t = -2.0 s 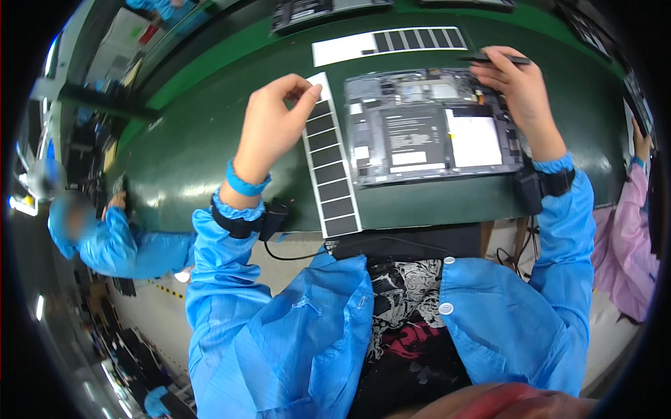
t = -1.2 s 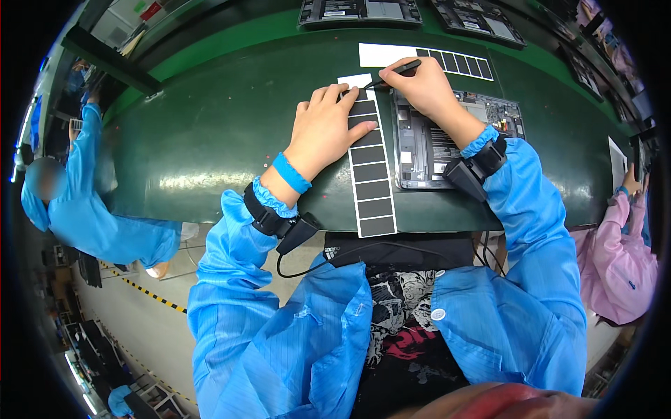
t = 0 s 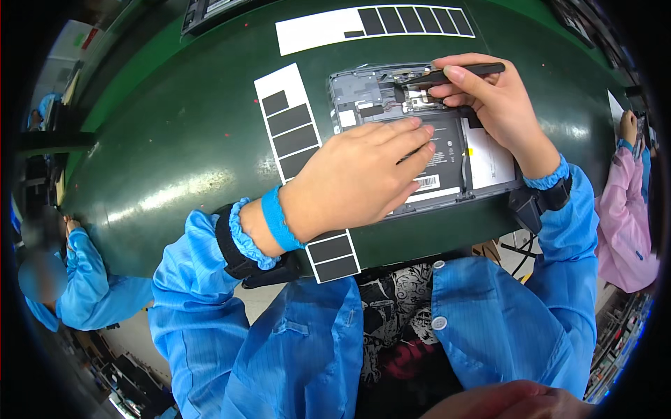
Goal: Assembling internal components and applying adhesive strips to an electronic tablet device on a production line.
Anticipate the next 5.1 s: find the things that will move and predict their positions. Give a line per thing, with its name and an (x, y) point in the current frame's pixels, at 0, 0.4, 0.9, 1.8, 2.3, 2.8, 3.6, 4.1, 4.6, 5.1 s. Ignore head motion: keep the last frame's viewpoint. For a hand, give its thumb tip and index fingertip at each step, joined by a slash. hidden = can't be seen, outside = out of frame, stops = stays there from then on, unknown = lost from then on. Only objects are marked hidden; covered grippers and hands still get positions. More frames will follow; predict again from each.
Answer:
black tweezers: (453, 74) (431, 75) (457, 96) (296, 89) (300, 82) (612, 130) (551, 66) (535, 65) (579, 75) (590, 167)
small black adhesive strip: (280, 101) (280, 101) (280, 101) (280, 101) (279, 93) (507, 59) (486, 93) (481, 93) hidden hidden
left hand: (407, 182)/(429, 149) (406, 185)/(429, 148) (410, 178)/(418, 114) (297, 119)/(273, 89) (292, 116)/(269, 87) (378, 128)/(365, 90) (479, 172)/(497, 149) (476, 167)/(496, 138) (476, 164)/(497, 121) (395, 159)/(390, 88)
right hand: (453, 71)/(436, 66) (452, 65)/(438, 61) (447, 62)/(430, 50) (300, 62)/(307, 57) (299, 60)/(305, 56) (520, 48)/(504, 38) (521, 78)/(506, 74) (520, 76)/(508, 73) (527, 57)/(515, 48) (554, 106)/(539, 93)

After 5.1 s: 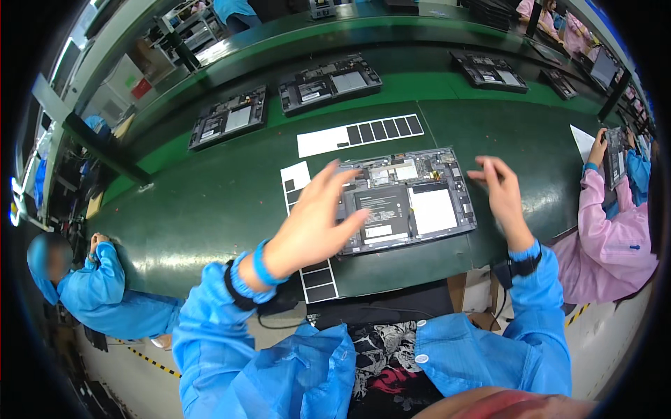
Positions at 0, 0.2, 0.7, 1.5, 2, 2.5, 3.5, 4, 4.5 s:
black tweezers: (477, 180) (477, 180) (477, 180) (477, 180) (477, 180) (477, 180) (362, 128) (365, 127) (437, 137)
open tablet chassis: (404, 200) (394, 198) (447, 152) (413, 98) (368, 98) (309, 102) stops
open tablet chassis: (329, 84) (329, 84) (320, 84) (301, 55) (318, 131) (399, 203) stops
small black adhesive strip: (343, 145) (343, 145) (343, 145) (343, 145) (343, 145) (343, 145) (343, 145) (344, 137) (402, 152)
left hand: (359, 214)/(354, 172) (344, 241)/(345, 213) (287, 92)/(278, 97) (259, 55)/(260, 58) (241, 160)/(256, 154) (319, 220)/(306, 183) (347, 159)/(333, 139) (348, 160)/(335, 140) (378, 149)/(372, 153)
right hand: (487, 160)/(478, 156) (459, 202)/(461, 182) (507, 170)/(508, 157) (473, 96)/(474, 87) (427, 78)/(401, 88) (459, 173)/(460, 152) (366, 123)/(368, 123) (370, 116)/(368, 115) (440, 130)/(434, 130)

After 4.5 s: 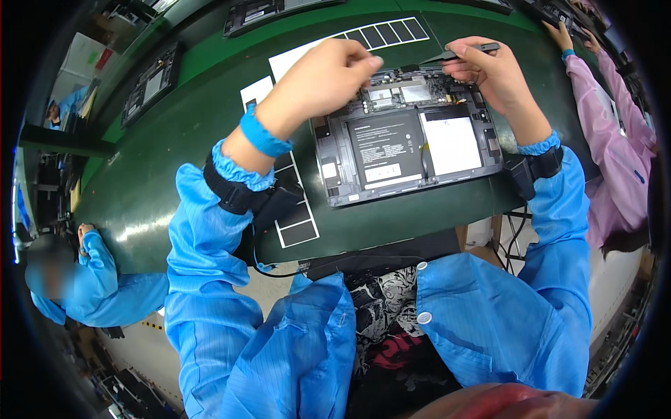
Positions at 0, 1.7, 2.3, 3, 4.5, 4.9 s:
black tweezers: (461, 52) (456, 64) (457, 57) (457, 55) (276, 70) (285, 64)
left hand: (376, 63)/(367, 70) (405, 79)/(380, 85) (409, 78)/(383, 88) (409, 79)/(362, 87) (296, 138)/(252, 98) (299, 137)/(255, 98)
right hand: (457, 45)/(448, 46) (448, 62)/(440, 60) (454, 51)/(445, 51) (454, 48)/(444, 48) (271, 71)/(280, 75) (274, 65)/(276, 65)

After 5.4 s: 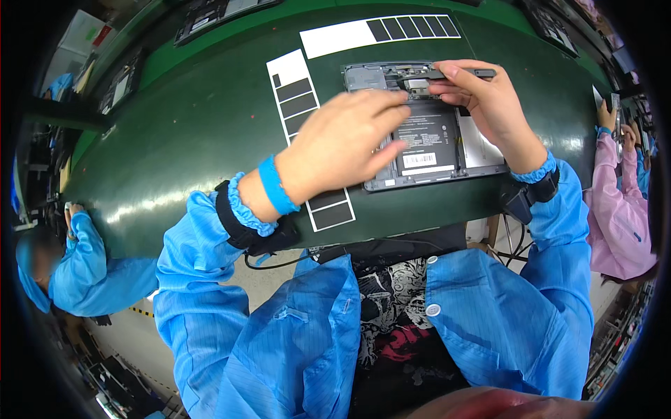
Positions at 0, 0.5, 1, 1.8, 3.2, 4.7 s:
left hand: (397, 140)/(402, 112) (407, 154)/(416, 120) (413, 160)/(417, 108) unknown

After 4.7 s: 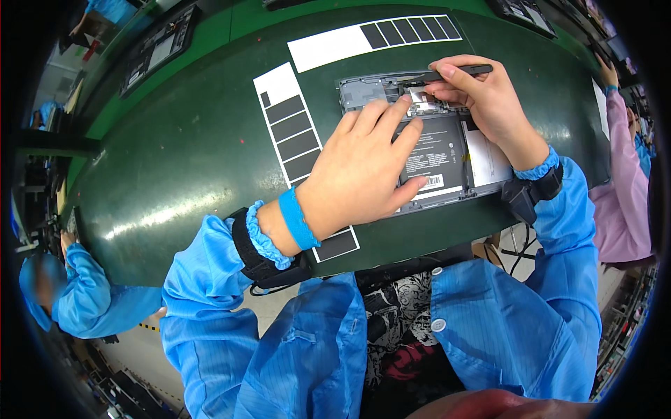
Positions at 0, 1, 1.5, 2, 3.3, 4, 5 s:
black tweezers: (447, 73) (447, 77) (446, 78) (446, 77) (580, 140) (524, 256) (529, 254)
small black adhesive strip: (402, 88) (399, 92) (402, 93) (401, 89) (539, 122) (501, 251) hidden
left hand: (414, 177)/(417, 123) (413, 176)/(416, 122) (415, 176)/(418, 123) (414, 175)/(414, 123) (404, 173)/(409, 121) (508, 269)/(515, 243) (526, 253)/(514, 251)
right hand: (445, 67)/(433, 64) (446, 68)/(435, 68) (443, 71)/(431, 68) (441, 71)/(429, 66) (592, 150)/(579, 127) (533, 253)/(524, 249) (537, 244)/(526, 246)

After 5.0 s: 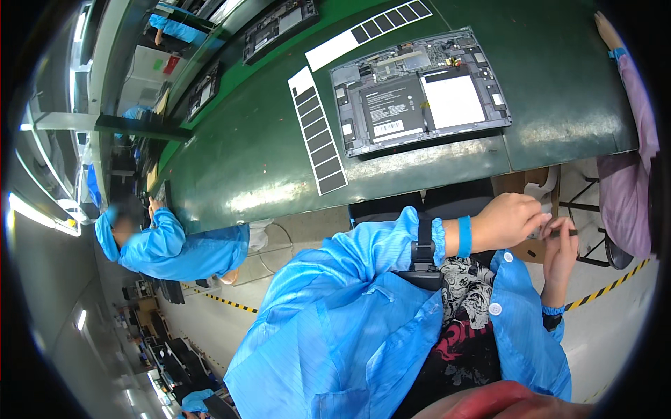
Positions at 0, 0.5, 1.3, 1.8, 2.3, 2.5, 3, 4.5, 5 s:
black tweezers: (561, 233) (551, 219) (553, 238) (554, 248) (476, 76) outside (308, 65) (404, 53) (413, 48)
open tablet chassis: (280, 27) (280, 27) (280, 27) (259, 30) (231, 143) (245, 139) (253, 138) stops
small black adhesive strip: (295, 91) (295, 91) (295, 91) (295, 91) (295, 91) (295, 91) (293, 89) (364, 71) (369, 70)
left hand: (545, 220)/(533, 219) (546, 233)/(530, 226) (233, 53)/(231, 63) (227, 45)/(230, 49) (224, 176)/(235, 170) (242, 186)/(256, 197) (325, 114)/(307, 102) (388, 122)/(388, 95) (389, 122)/(388, 95)
right hand: (570, 220)/(557, 222) (544, 213)/(538, 217) (553, 217)/(550, 222) (548, 234)/(546, 247) (485, 11)/(460, 50) outside/(345, 8) (297, 65)/(308, 67) (393, 47)/(396, 49) (403, 42)/(406, 45)

